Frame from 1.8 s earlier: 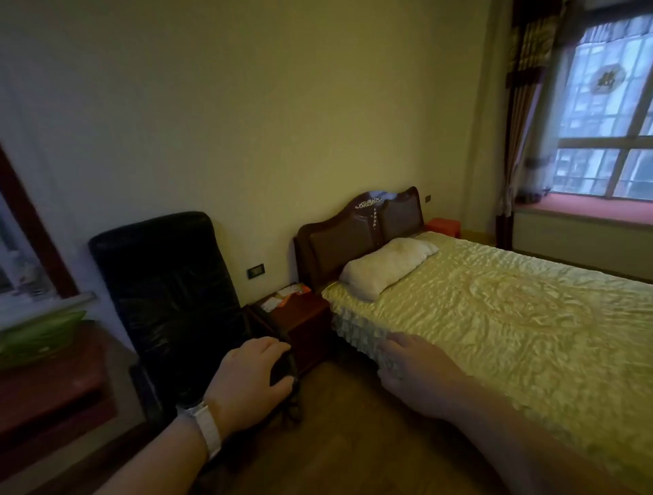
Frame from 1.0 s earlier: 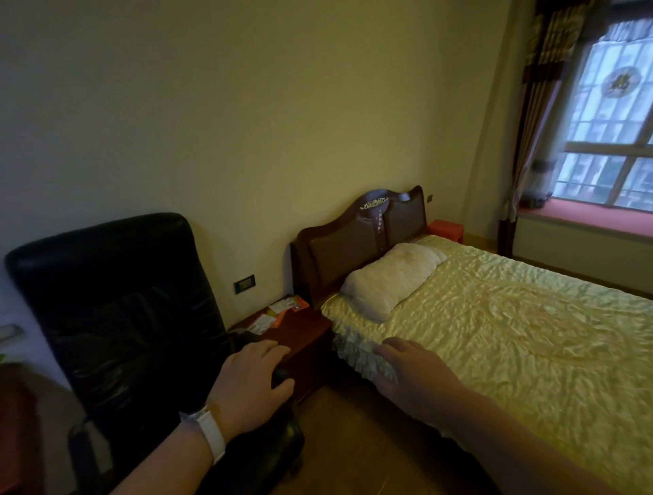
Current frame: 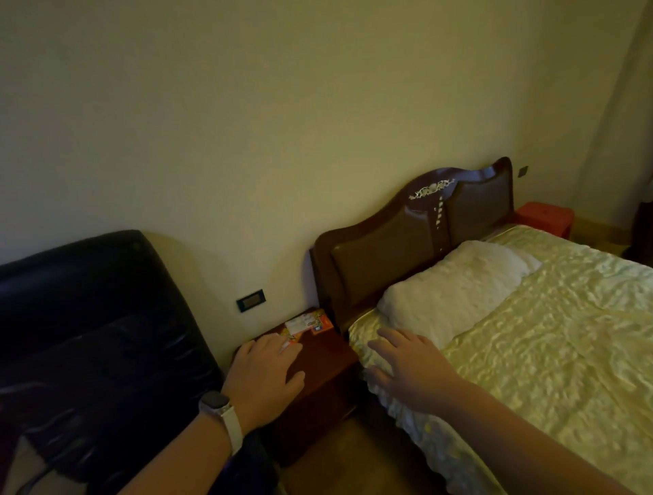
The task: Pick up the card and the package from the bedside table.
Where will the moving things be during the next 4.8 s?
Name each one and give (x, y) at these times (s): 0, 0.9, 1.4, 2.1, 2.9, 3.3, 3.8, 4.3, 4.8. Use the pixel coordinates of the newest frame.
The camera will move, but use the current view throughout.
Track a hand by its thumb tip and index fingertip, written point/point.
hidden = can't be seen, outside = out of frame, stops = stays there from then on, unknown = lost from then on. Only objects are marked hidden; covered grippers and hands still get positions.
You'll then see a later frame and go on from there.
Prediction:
left hand: (303, 376)/(296, 353) (285, 283)/(283, 283) (286, 277)/(280, 281) (283, 321)/(278, 324) (294, 330)/(295, 329) (292, 328)/(290, 330) (292, 335)/(291, 334) (289, 329)/(288, 325) (291, 332)/(290, 327)
right hand: (367, 365)/(364, 339) (315, 277)/(312, 268) (310, 269)/(307, 269) (301, 304)/(299, 305) (301, 325)/(298, 314) (304, 319)/(303, 317) (296, 328)/(295, 327) (299, 314)/(304, 316) (321, 329)/(309, 313)

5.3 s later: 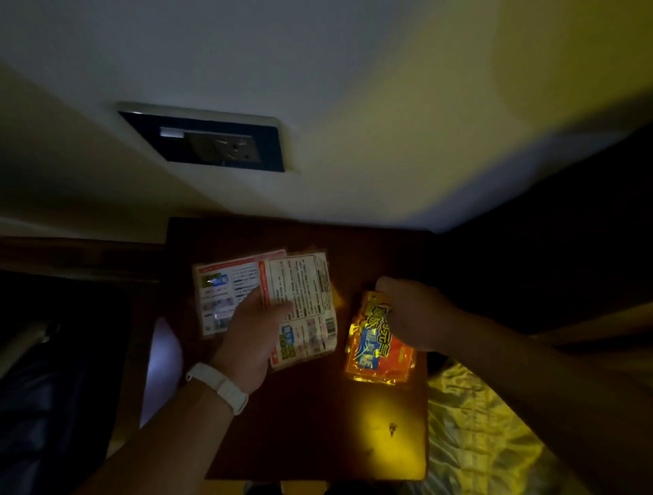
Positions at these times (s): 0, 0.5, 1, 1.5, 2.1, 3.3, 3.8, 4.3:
white printed packet with red stripe: (299, 308) (237, 328) hidden hidden hidden hidden hidden hidden
orange heat patch packet: (381, 340) (276, 344) (223, 338) (226, 329) (232, 344) hidden (213, 349) (213, 337)
orange heat patch packet: (303, 279) (303, 279) (303, 279) (310, 287) (319, 294) (245, 360) (199, 356) (199, 356)
white printed packet with red stripe: (235, 291) (235, 291) (235, 291) (235, 291) (235, 291) (235, 291) (247, 296) (253, 304)
left hand: (290, 305)/(298, 285) (230, 299)/(264, 289) (222, 331)/(226, 312) (226, 324)/(229, 302) (234, 336)/(234, 316) (215, 353)/(221, 339) (163, 351)/(174, 339) (166, 352)/(174, 337)
right hand: (390, 316)/(380, 303) (276, 311)/(262, 286) (266, 288)/(266, 263) (289, 304)/(330, 270) (324, 305)/(332, 301) (232, 332)/(226, 307) (249, 311)/(247, 253) (251, 316)/(260, 267)

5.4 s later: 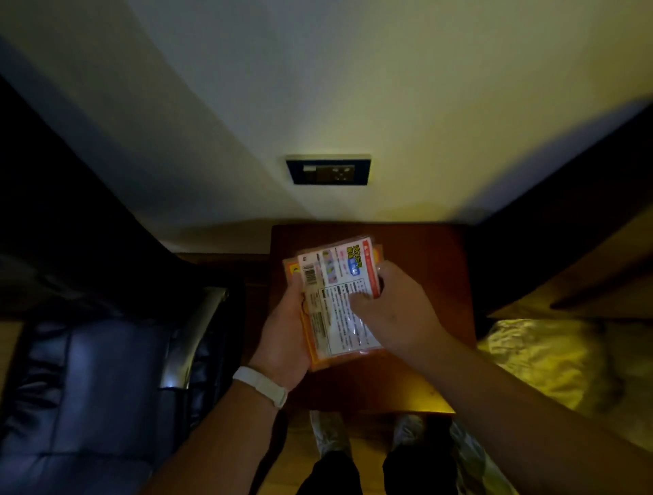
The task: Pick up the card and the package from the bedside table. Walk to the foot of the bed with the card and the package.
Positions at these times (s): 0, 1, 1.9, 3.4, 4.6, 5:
white printed packet with red stripe: (340, 298) (463, 272) outside hidden hidden hidden
left hand: (304, 275)/(332, 272) (588, 287)/(585, 225) unknown
right hand: (352, 292)/(356, 280) outside unknown

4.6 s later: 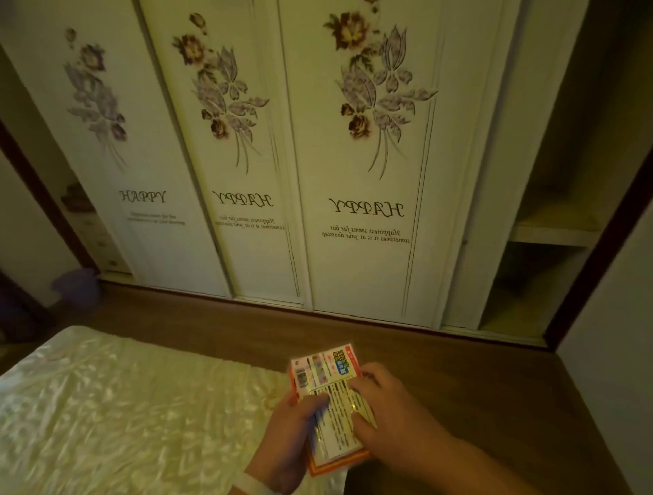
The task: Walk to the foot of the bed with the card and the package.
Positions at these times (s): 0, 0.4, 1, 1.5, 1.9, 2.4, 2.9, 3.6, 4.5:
white printed packet with red stripe: (331, 405) (407, 298) (398, 249) (349, 208) (318, 204) (303, 192) (268, 202) (186, 205) (119, 195)
left hand: (330, 406)/(335, 384) (403, 298)/(404, 289) (396, 248)/(397, 245) (346, 208)/(349, 204) (315, 205)/(314, 201) (300, 192)/(299, 188) (265, 204)/(261, 203) (182, 207)/(178, 207) (115, 197)/(111, 197)
right hand: (345, 408)/(343, 365) (422, 296)/(415, 274) (407, 247)/(403, 234) (356, 205)/(354, 197) (326, 199)/(321, 193) (310, 188)/(302, 183) (276, 197)/(265, 194) (195, 199)/(186, 195) (127, 190)/(115, 188)

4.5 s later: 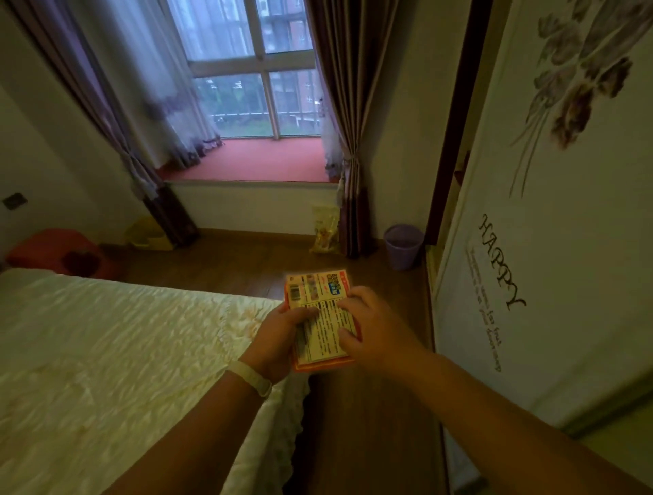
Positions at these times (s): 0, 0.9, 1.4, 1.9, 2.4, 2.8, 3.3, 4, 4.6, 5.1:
white printed packet with red stripe: (321, 317) (301, 206) (303, 185) (321, 147) (298, 140) (261, 132) (211, 135) (171, 134) (136, 147) (91, 153)
left hand: (312, 315)/(319, 301) (297, 206)/(303, 202) (300, 185)/(304, 183) (318, 148)/(319, 147) (296, 139)/(296, 142) (259, 131)/(259, 132) (207, 137)/(208, 137) (168, 135)/(168, 139) (134, 148)/(133, 151) (88, 155)/(88, 157)
right hand: (337, 327)/(338, 295) (307, 205)/(312, 191) (310, 182)/(311, 172) (329, 143)/(327, 135) (305, 134)/(301, 130) (266, 127)/(263, 123) (217, 131)/(210, 128) (178, 129)/(168, 127) (143, 141)/(133, 139) (98, 148)/(87, 146)

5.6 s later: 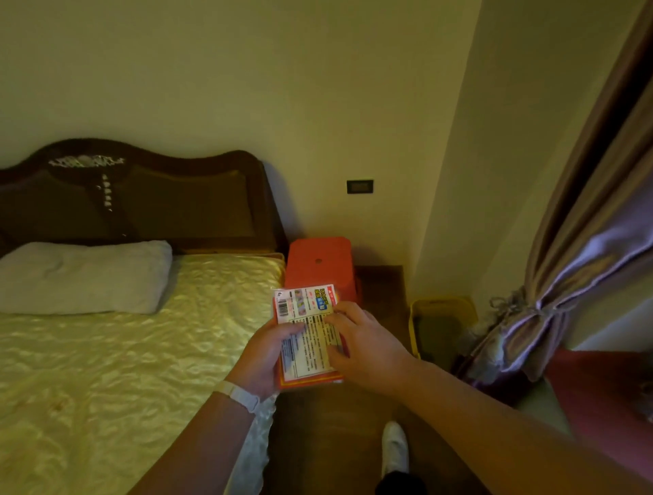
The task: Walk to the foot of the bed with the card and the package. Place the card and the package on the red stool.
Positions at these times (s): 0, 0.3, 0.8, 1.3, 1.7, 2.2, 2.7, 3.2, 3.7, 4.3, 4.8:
white printed packet with red stripe: (308, 334) (337, 260) (338, 223) (320, 196) (312, 196) (326, 223) (336, 243) stops
left hand: (305, 329)/(314, 319) (334, 258)/(339, 251) (333, 220)/(336, 219) (317, 193)/(323, 193) (310, 194)/(314, 195) (324, 221)/(327, 224) (333, 240)/(336, 243) (325, 244)/(326, 242) (329, 254)/(319, 247) (333, 249)/(322, 242) (329, 259)/(325, 250)
right hand: (327, 344)/(324, 308) (352, 266)/(347, 238) (351, 225)/(347, 205) (327, 195)/(328, 182) (317, 195)/(319, 186) (330, 224)/(330, 217) (338, 246)/(340, 240) (336, 252)/(337, 245) (335, 255)/(340, 241) (336, 251)/(339, 240) (339, 262)/(342, 247)

